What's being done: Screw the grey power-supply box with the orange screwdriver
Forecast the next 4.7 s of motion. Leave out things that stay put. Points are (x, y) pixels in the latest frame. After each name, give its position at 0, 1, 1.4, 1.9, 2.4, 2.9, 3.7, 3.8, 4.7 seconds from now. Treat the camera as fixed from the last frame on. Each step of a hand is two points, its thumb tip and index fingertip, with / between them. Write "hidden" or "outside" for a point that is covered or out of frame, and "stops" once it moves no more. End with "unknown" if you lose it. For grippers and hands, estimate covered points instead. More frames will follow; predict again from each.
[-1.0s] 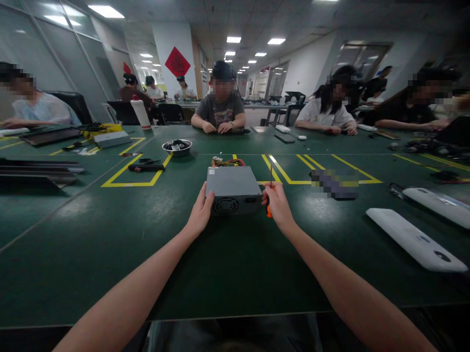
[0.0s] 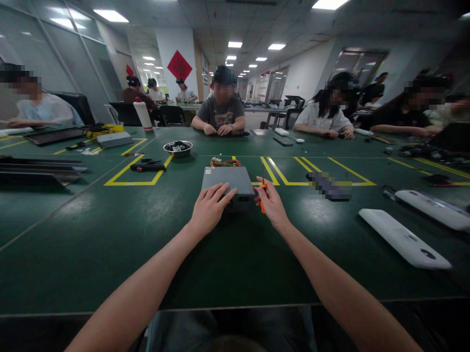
orange and black screwdriver: (263, 195) (256, 229) (256, 228) (255, 235) (260, 233) (262, 228) (255, 218) stops
left hand: (225, 202)/(236, 191) (226, 202)/(230, 189) (226, 202)/(230, 190) (230, 201)/(235, 189) (231, 201)/(234, 190) (235, 206)/(243, 193) (236, 201)/(242, 185) (231, 201)/(235, 184) (232, 198)/(233, 187)
right hand: (259, 188)/(257, 179) (256, 238)/(256, 232) (255, 235)/(256, 228) (255, 229)/(253, 231) (258, 225)/(255, 227) (259, 226)/(259, 223) (258, 246)/(248, 248) (254, 245)/(245, 244) (260, 250)/(251, 244)

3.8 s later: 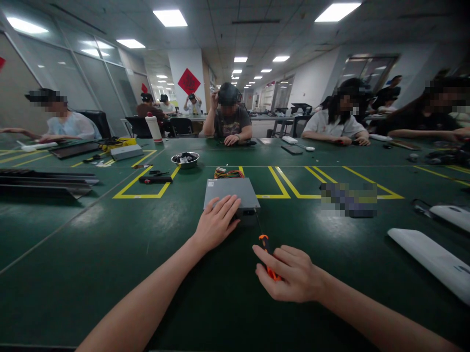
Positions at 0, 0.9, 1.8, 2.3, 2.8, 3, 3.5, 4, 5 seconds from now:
orange and black screwdriver: (265, 243) (266, 245) (272, 248) (272, 251) (253, 250) (254, 248) (251, 249) (248, 250) (247, 249)
left hand: (238, 220)/(243, 202) (239, 216)/(240, 204) (252, 213)/(248, 204) (250, 214)/(247, 203) (236, 219)/(235, 200) (235, 219)/(234, 201) (236, 217)/(235, 201) stops
right hand: (265, 275)/(254, 274) (273, 282)/(262, 274) (270, 269)/(273, 269) (271, 274)/(273, 277) (252, 272)/(253, 273) (253, 268)/(254, 270) (249, 292)/(247, 265) (247, 295)/(247, 269) (250, 288)/(246, 274)

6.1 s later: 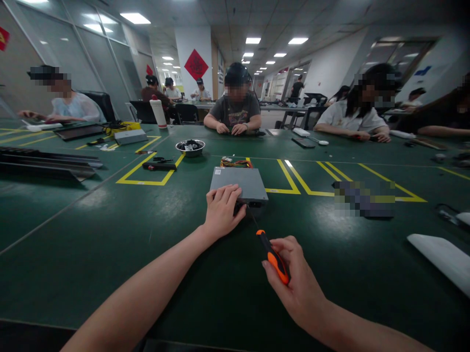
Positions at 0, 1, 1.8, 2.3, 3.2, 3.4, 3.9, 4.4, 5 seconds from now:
orange and black screwdriver: (267, 245) (257, 251) (256, 251) (258, 251) (260, 251) (271, 254) (272, 253) stops
right hand: (269, 263)/(269, 244) (255, 236)/(249, 242) (251, 237)/(250, 244) (256, 235)/(253, 243) (259, 235)/(252, 245) (268, 237)/(263, 249) (270, 236)/(265, 247) (265, 240)/(267, 247) (268, 239)/(268, 247)

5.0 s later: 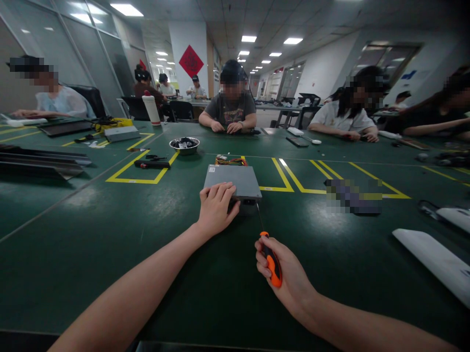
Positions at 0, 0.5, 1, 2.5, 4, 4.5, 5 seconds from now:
left hand: (237, 202)/(237, 190) (238, 202)/(238, 190) (238, 202)/(238, 190) (242, 213)/(252, 202) (246, 217)/(256, 205) (246, 216)/(256, 204) (239, 219)/(251, 212)
right hand: (261, 236)/(261, 244) (263, 235)/(258, 240) (263, 234)/(256, 241) (264, 235)/(263, 241) (266, 235)/(261, 241) (267, 234)/(259, 241) (263, 238)/(257, 257)

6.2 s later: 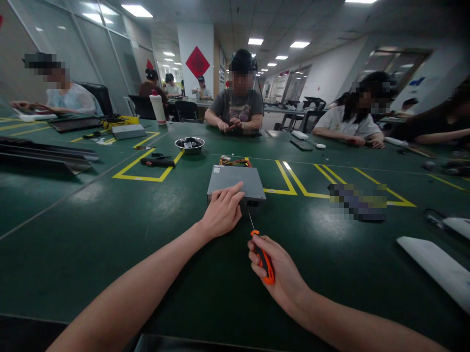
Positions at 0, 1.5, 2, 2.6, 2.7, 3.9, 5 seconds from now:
orange and black screwdriver: (259, 247) (259, 248) (259, 248) (258, 246) (257, 248) (276, 253) (277, 248)
right hand: (252, 237)/(256, 242) (254, 238)/(251, 242) (254, 237)/(252, 242) (255, 235)/(250, 241) (256, 235)/(247, 240) (273, 240)/(264, 249) (274, 236)/(268, 240)

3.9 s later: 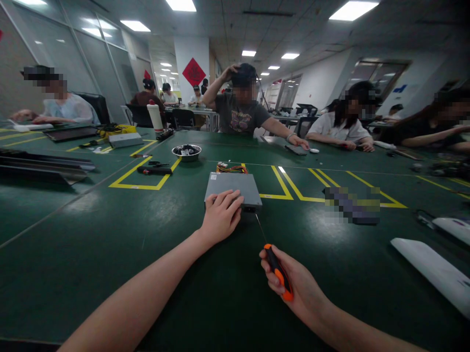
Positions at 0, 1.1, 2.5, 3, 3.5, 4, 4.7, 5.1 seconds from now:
orange and black screwdriver: (273, 260) (274, 255) (273, 254) (273, 241) (274, 238) (277, 245) (274, 248) (278, 248)
left hand: (239, 210)/(244, 200) (239, 210)/(244, 200) (240, 212)/(244, 200) (238, 212)/(243, 201) (238, 212)/(243, 200) (238, 212)/(244, 201) (240, 219)/(250, 204) (241, 226)/(256, 212)
right hand: (269, 247)/(261, 256) (271, 242)/(264, 247) (268, 252)/(266, 246) (281, 261)/(273, 247) (277, 258)/(274, 247) (278, 261)/(278, 247) (272, 263)/(273, 249) (277, 264)/(278, 249)

